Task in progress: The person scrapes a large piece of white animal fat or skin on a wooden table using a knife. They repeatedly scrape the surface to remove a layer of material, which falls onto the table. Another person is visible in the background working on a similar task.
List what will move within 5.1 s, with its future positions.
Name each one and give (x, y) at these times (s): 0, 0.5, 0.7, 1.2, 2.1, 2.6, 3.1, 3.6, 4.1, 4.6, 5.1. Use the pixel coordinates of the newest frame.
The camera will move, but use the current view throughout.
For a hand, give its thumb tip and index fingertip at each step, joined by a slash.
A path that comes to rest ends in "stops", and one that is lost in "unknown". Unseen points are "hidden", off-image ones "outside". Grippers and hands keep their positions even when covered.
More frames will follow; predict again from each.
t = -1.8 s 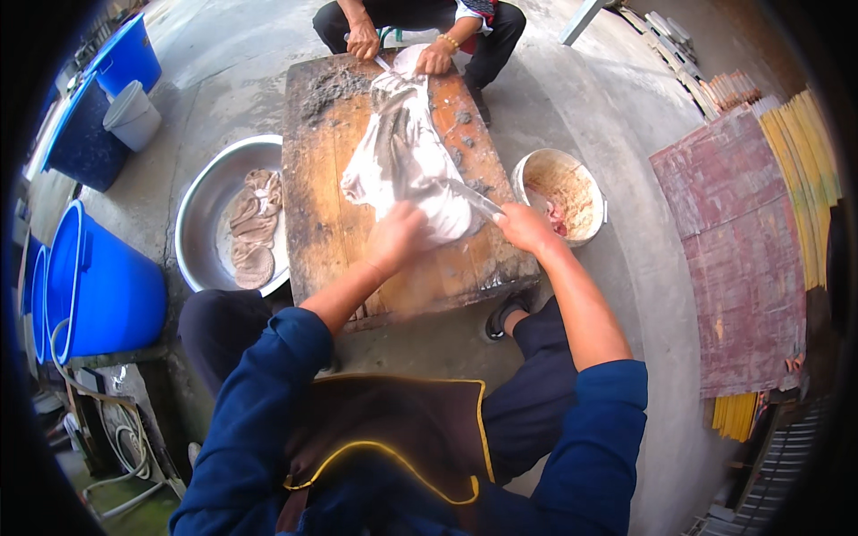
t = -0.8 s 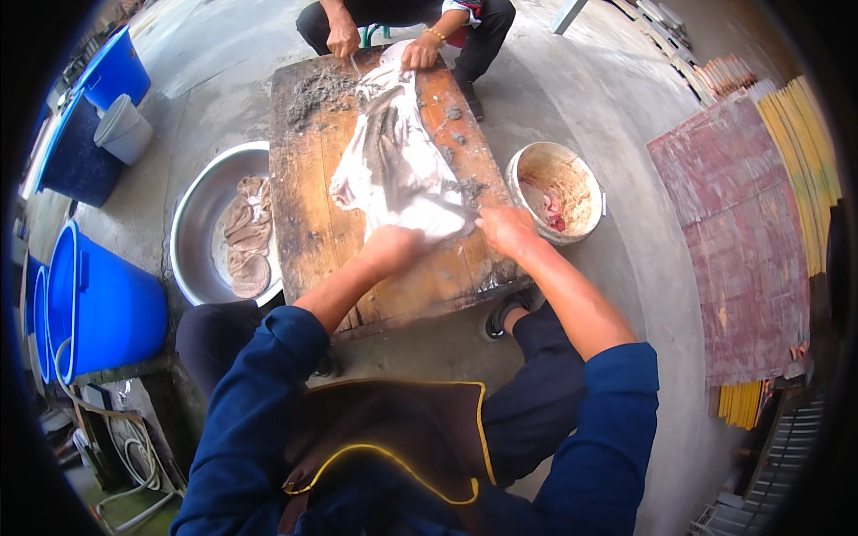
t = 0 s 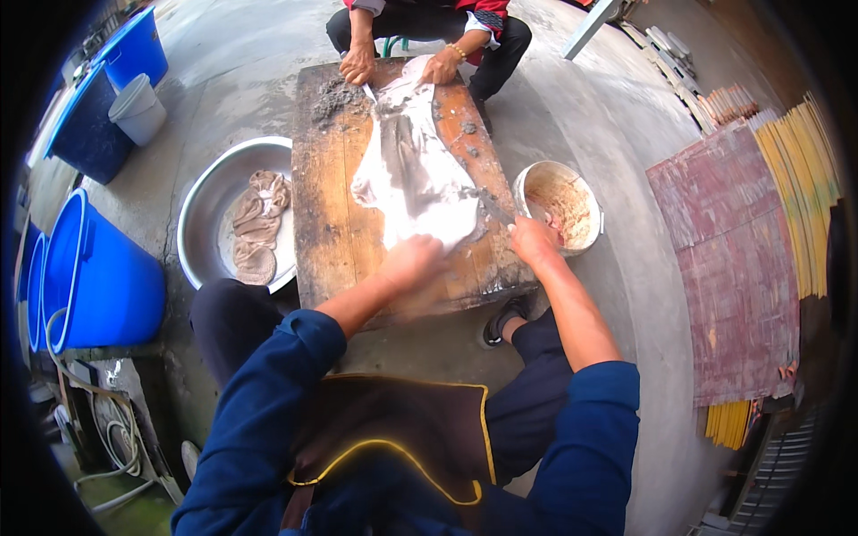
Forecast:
black-handled knife: (499, 212) (442, 215) (408, 220) (450, 223) (463, 218) (427, 221) (420, 216) (423, 204) (458, 175) (455, 175) (448, 169)
left hand: (443, 259)/(430, 253) (376, 210)/(371, 207) (381, 213)/(376, 208) (382, 206)/(377, 200) stops
right hand: (508, 230)/(515, 234) (450, 228)/(452, 226) (422, 235)/(426, 230) (455, 247)/(457, 241) (461, 243)/(462, 234) (443, 249)/(445, 248) (437, 242)/(438, 239) (441, 225)/(442, 223) (476, 189)/(476, 192) (463, 188)/(469, 191) (460, 181)/(466, 185)

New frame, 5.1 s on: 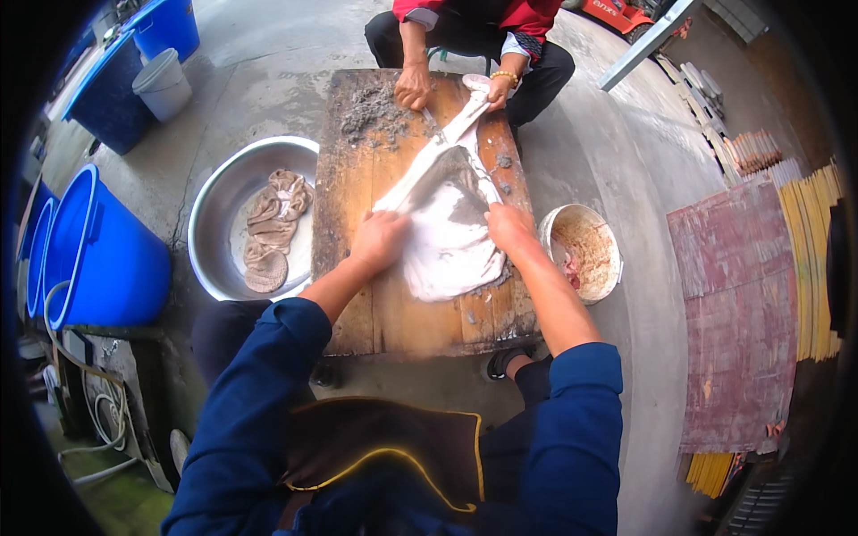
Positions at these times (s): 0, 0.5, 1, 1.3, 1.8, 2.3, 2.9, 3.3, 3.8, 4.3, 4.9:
black-handled knife: (477, 201) (470, 218) (432, 206) (470, 172) (486, 188) (485, 203) (459, 200) (441, 192) (451, 192) (439, 197) (476, 187)
left hand: (409, 232)/(404, 227) (398, 189)/(391, 189) (389, 186)/(386, 195) (395, 186)/(391, 195) (396, 190)/(391, 195) (395, 188)/(389, 192) (414, 173)/(407, 175) (404, 171)/(401, 176) stops
right hand: (488, 216)/(493, 220) (474, 234)/(477, 238) (445, 217)/(451, 223) (473, 190)/(478, 193) (480, 203)/(484, 206) (488, 217)/(496, 222) (461, 214)/(468, 220) (453, 206)/(460, 212) (462, 209)/(466, 212) (456, 213)/(464, 219) (478, 204)/(486, 210)

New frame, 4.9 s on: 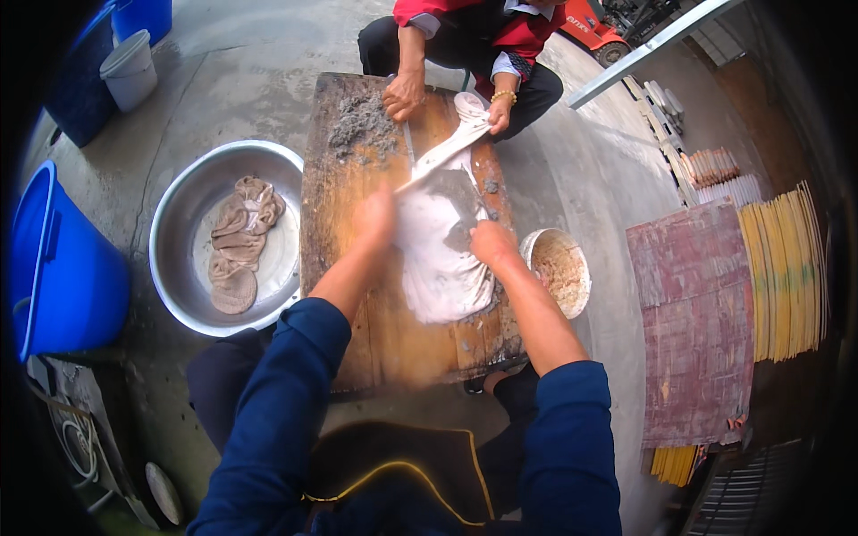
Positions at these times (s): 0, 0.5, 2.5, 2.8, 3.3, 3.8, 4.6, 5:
black-handled knife: (465, 214) (459, 212) (475, 251) (455, 263) (471, 269) (494, 276) (513, 255) (504, 232)
left hand: (389, 195)/(381, 198) (386, 197)/(381, 198) (420, 263)/(416, 257) (422, 264)/(420, 257) (422, 264)/(421, 259) (430, 266)/(434, 256) (443, 280)/(438, 276) (449, 278)/(451, 264)
right hand: (467, 232)/(473, 237) (464, 235)/(467, 236) (478, 269)/(480, 271) (474, 281)/(475, 281) (484, 291)/(483, 292) (504, 291)/(507, 295) (518, 277)/(514, 280) (495, 260)/(499, 256)

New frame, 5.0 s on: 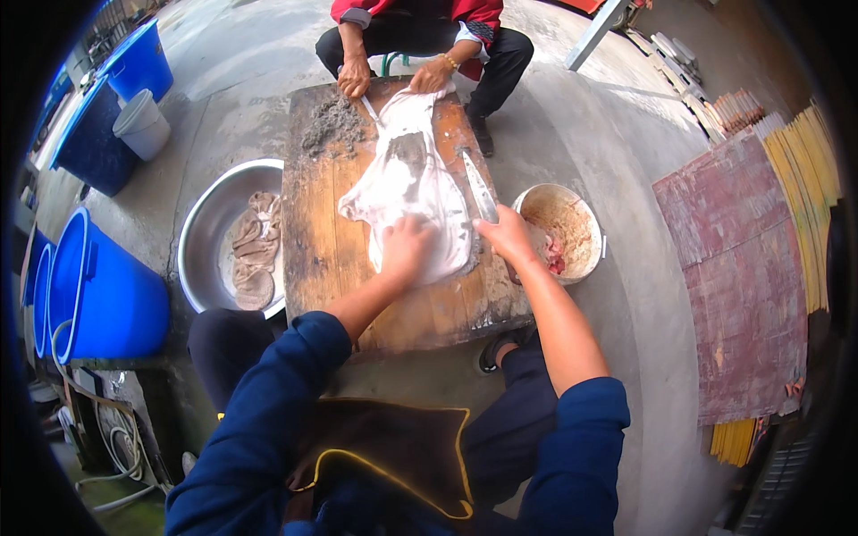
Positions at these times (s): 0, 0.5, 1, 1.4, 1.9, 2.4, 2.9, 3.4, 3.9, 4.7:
large white animal tissue: (406, 188) (409, 182) (412, 183) (414, 187) (413, 189) (416, 185) (419, 184) (421, 186) stops
black-handled knife: (481, 192) (463, 172) (481, 180) (469, 199) (478, 194) (489, 216) (491, 214) (477, 203) (481, 180) (485, 183)
left hand: (430, 246)/(431, 233) (441, 253)/(453, 235) (454, 245)/(459, 225) (479, 250)/(483, 238) (471, 244)/(471, 242) (475, 248)/(476, 245) stops
right hand: (475, 221)/(483, 217) (465, 198)/(468, 188) (479, 209)/(487, 197) (492, 210)/(494, 203) (494, 193)/(498, 193) (505, 215)/(513, 213) (509, 208)/(518, 205) (492, 202)/(501, 199) (495, 184)/(504, 183) (500, 190)/(510, 189)

